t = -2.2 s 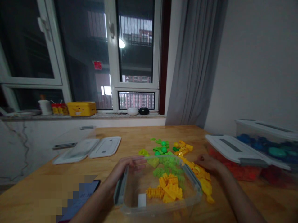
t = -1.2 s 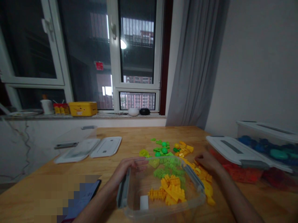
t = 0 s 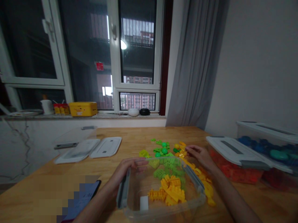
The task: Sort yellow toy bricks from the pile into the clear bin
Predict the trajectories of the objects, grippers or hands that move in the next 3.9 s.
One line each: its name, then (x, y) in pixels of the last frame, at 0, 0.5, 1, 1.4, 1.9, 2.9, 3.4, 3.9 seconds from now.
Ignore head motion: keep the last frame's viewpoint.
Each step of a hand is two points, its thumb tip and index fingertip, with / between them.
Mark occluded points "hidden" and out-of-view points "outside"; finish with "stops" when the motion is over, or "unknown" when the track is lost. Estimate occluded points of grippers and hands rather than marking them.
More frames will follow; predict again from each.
right hand: (187, 149)/(185, 150) (190, 162)/(190, 165) unknown

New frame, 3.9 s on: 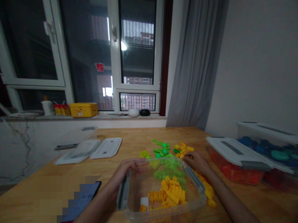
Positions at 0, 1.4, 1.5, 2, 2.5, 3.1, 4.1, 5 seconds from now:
shiny gold toy piece: hidden hidden hidden hidden (182, 152) (181, 164) hidden hidden

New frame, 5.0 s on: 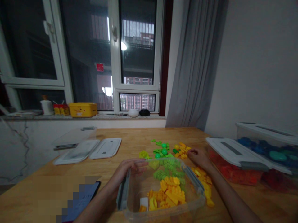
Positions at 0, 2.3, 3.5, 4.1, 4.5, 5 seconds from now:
right hand: (188, 151)/(188, 153) (187, 153)/(186, 155) (186, 155)/(183, 149) (183, 157)/(183, 158) (184, 150)/(182, 151) (186, 151)/(182, 149)

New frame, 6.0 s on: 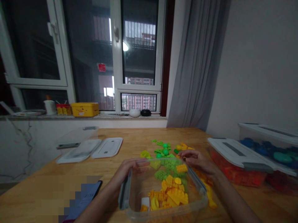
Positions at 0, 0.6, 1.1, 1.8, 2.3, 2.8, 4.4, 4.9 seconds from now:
rectangular yellow toy brick: (182, 168) (178, 182) (178, 182) hidden hidden hidden hidden hidden
small yellow toy brick: hidden hidden hidden (191, 154) (177, 163) hidden hidden hidden

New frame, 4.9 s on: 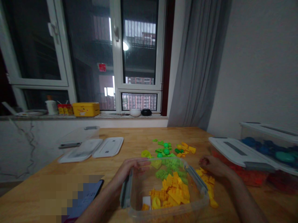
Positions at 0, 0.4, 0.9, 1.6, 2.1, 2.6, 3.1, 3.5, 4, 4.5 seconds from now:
rounded yellow toy brick: hidden (188, 152) (182, 162) (181, 179) stops
yellow toy wheel: hidden hidden hidden hidden hidden (191, 162) (184, 162) (158, 189) stops
right hand: (200, 165)/(201, 165) (191, 152)/(188, 149) (186, 162)/(182, 154) (195, 166)/(199, 168) (198, 171)/(197, 170) (191, 160)/(192, 160) (185, 161)/(182, 158) (192, 145)/(189, 143) (194, 151)/(194, 145) (194, 154)/(193, 152)

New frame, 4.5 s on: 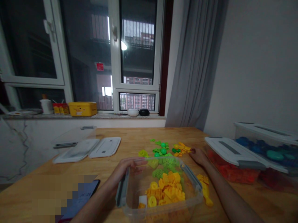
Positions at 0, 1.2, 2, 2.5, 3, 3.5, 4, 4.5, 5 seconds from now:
chunky yellow toy brick: hidden hidden hidden hidden (186, 151) (186, 151) (179, 140) (168, 159) (168, 163)
right hand: (191, 153)/(190, 152) (171, 153)/(169, 152) (191, 153)/(189, 152) (193, 153)/(190, 151) (192, 152)/(190, 152) (191, 152)/(188, 151) (183, 141)/(182, 139) (172, 157)/(170, 153) (171, 159)/(170, 157)

